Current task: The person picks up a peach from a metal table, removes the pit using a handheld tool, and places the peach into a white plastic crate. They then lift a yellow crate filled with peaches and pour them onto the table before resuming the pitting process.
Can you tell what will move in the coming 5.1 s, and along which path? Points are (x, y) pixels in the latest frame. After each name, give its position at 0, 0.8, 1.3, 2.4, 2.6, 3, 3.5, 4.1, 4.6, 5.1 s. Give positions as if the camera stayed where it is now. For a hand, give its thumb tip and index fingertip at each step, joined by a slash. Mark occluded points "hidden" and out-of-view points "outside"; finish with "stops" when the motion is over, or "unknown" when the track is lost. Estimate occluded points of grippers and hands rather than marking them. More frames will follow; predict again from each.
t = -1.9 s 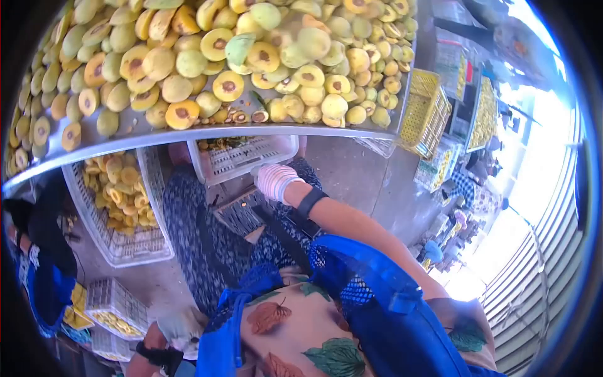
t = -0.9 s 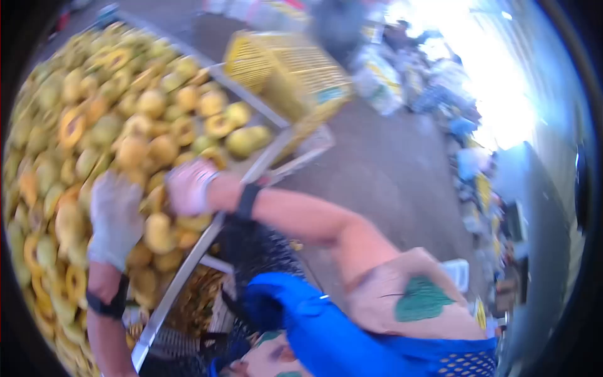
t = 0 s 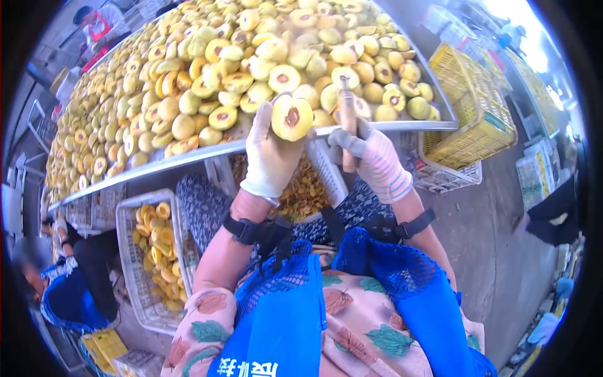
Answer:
pitting tool with wooden handle: (348, 118) (223, 198) (234, 180) (236, 196) (233, 196) (215, 178) (260, 204) (250, 164) (220, 171) (230, 180)
yellow peach half: (292, 118) (183, 198) (213, 176) (223, 182) (218, 183) (200, 181) hidden hidden hidden hidden
yellow peach half: hidden (186, 145) (186, 145) (186, 145) (186, 145) (186, 145) (186, 145) (186, 143) (199, 168) (212, 171)
left hand: (275, 110)/(292, 96) (175, 203)/(181, 175) (190, 175)/(205, 154) (197, 169)/(224, 172) (195, 168)/(216, 172) (168, 173)/(188, 165) (168, 163)/(160, 171) (164, 142)/(175, 128) (166, 170)/(181, 144) (170, 167)/(199, 147)
right hand: (340, 135)/(333, 127) (221, 212)/(229, 207) (226, 200)/(245, 186) (232, 211)/(230, 205) (231, 224)/(236, 207) (215, 183)/(241, 209) (263, 207)/(265, 205) (245, 183)/(249, 177) (222, 187)/(235, 171) (232, 200)/(242, 185)

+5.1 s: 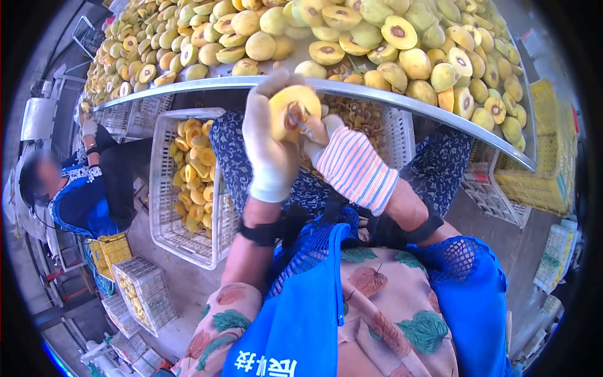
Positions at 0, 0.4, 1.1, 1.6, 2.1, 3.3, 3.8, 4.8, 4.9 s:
pitting tool with wooden handle: (310, 126) (326, 136) (322, 131) (336, 156) (346, 135) (334, 126) (333, 140) (337, 152) (338, 149)
yellow peach half: (294, 111) (321, 111) (251, 118) hidden hidden hidden hidden hidden hidden
yellow peach half: (310, 71) (310, 71) (310, 71) (295, 60) (279, 50) (329, 99) (333, 113) hidden hidden
left hand: (242, 93)/(284, 77) (287, 82)/(312, 89) (205, 107)/(240, 97) (323, 73)/(300, 60) (245, 44)/(283, 42) (286, 82)/(319, 75) (296, 84)/(329, 95) (314, 64)/(294, 56) (313, 54)/(299, 45)
right hand: (307, 150)/(321, 135) (319, 157)/(331, 147) (310, 153)/(318, 157) (341, 159)/(343, 159) (344, 148)/(339, 139) (338, 142)/(348, 132) (333, 157)/(335, 152) (341, 162)/(349, 161) (339, 160)/(349, 156)

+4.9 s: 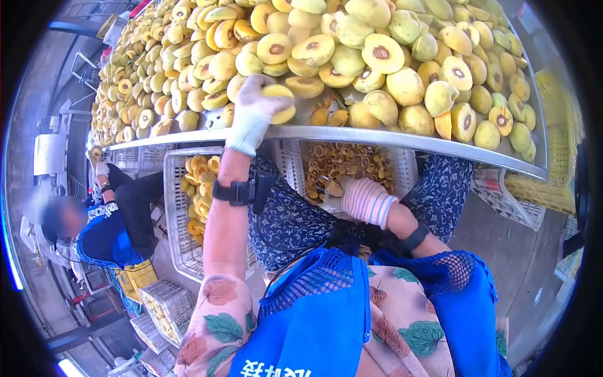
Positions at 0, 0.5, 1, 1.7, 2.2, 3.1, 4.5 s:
pitting tool with wooden handle: (333, 188) (313, 162) (321, 168) (305, 186) (290, 177) (286, 201) hidden
greenish peach half: (278, 103) (273, 173) (282, 185) (281, 180) (269, 179) (275, 190) (268, 168)
left hand: (289, 100)/(276, 88) (243, 199)/(256, 148) (278, 204)/(274, 152) (241, 176)/(269, 146) (236, 174)/(252, 152) (252, 184)/(262, 167) (228, 162)/(244, 137)
right hand: (333, 201)/(345, 192) (299, 178)/(307, 166) (295, 177)/(297, 174) (291, 206)/(314, 187) (295, 194)/(304, 177) (287, 212)/(294, 202) (287, 228)/(289, 213)

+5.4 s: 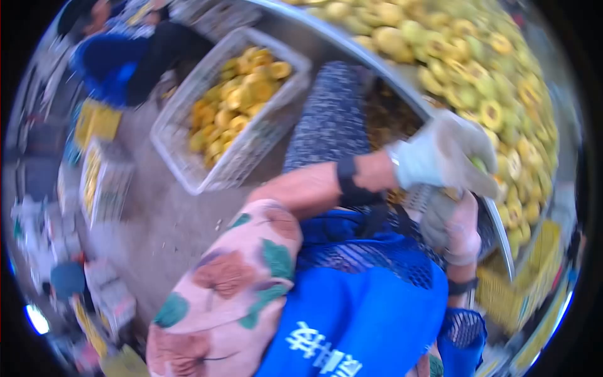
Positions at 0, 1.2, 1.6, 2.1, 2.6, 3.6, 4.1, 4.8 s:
pitting tool with wooden handle: hidden (400, 170) (448, 143) (429, 144) (415, 148) (406, 147) (402, 146) (420, 144)
yellow peach half: hidden (440, 82) (463, 80) (456, 128) (448, 131) hidden hidden hidden
yellow peach half: (393, 40) (393, 40) (393, 40) (393, 40) (393, 40) (393, 40) (413, 44) (442, 123)
left hand: (484, 195)/(483, 168) (432, 75)/(415, 66) (456, 84)/(457, 75) (447, 90)/(451, 97) (444, 92)/(438, 104) (343, 36)/(320, 19) (407, 39)/(417, 33) (434, 87)/(456, 96)
right hand: (428, 202)/(430, 182) (400, 176)/(398, 175) (432, 152)/(433, 143) (419, 151)/(433, 145) (405, 166)/(407, 171) (391, 178)/(390, 179) (398, 157)/(395, 154) (411, 154)/(422, 151)

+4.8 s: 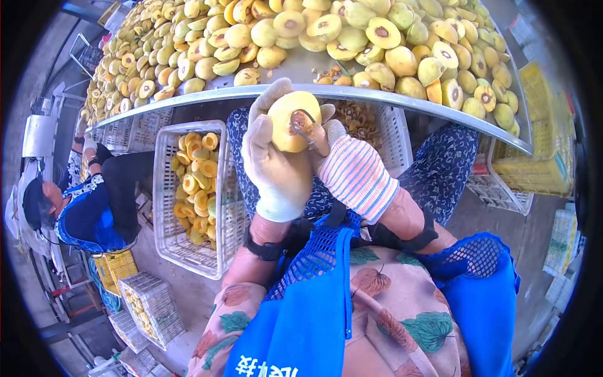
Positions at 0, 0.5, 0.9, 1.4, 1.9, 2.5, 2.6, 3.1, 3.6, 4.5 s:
pitting tool with wooden handle: (317, 137) (319, 141) (324, 151) (298, 150) (345, 154) (323, 115) (315, 115) (309, 136) (317, 134) (302, 136)
yellow peach half: (295, 121) (308, 115) (303, 131) (285, 125) hidden hidden hidden hidden hidden hidden
yellow peach half: (247, 77) (247, 77) (247, 77) (247, 77) (247, 77) (265, 73) (276, 96) (293, 121) (307, 113) (291, 113)
left hand: (248, 113)/(288, 84) (263, 93)/(298, 91) (284, 107)/(297, 110) (249, 102)/(286, 102) (167, 123)/(155, 123) (223, 70)/(263, 50) (234, 82)/(274, 66) (255, 104)/(288, 94) (273, 93)/(301, 88) (248, 94)/(279, 92)
right hand: (314, 154)/(325, 140) (320, 156)/(319, 145) (318, 182)/(314, 169) (296, 178)/(304, 181) (346, 157)/(354, 159) (317, 133)/(315, 126) (309, 134)/(315, 124) (315, 151)/(310, 121) (317, 157)/(328, 156) (312, 145)/(318, 137)

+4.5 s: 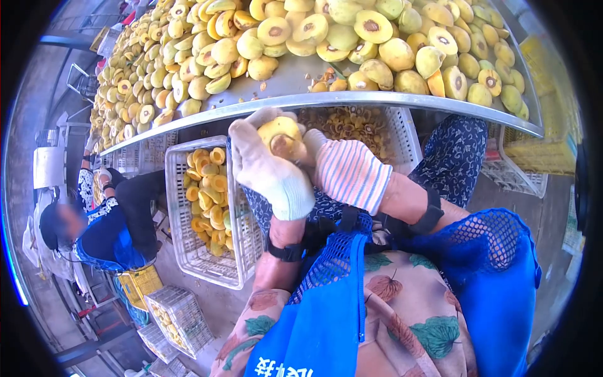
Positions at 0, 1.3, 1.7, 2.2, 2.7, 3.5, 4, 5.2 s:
pitting tool with wooden handle: (299, 154) hidden (324, 116) (296, 143) (310, 154) (302, 162) (357, 139) (375, 137)
yellow peach half: (250, 43) (249, 38) (265, 100) (267, 139) (288, 136) (280, 135) hidden hidden
orange-yellow peach half: (263, 67) (263, 67) (263, 67) (263, 67) (263, 67) (263, 67) (263, 67) (301, 95)
left hand: (232, 127)/(267, 114) (258, 38)/(240, 33) (229, 98)/(263, 74) (225, 143)/(249, 109) (246, 121)/(273, 109) (235, 114)/(274, 109) (179, 151)/(175, 152) (285, 91)/(299, 71)
right hand: (310, 162)/(315, 152) (364, 177)/(363, 175) (320, 142)/(316, 127) (302, 160)/(314, 145) (309, 173)/(315, 160) (299, 192)/(306, 187) (363, 146)/(358, 140) (366, 162)/(362, 149)

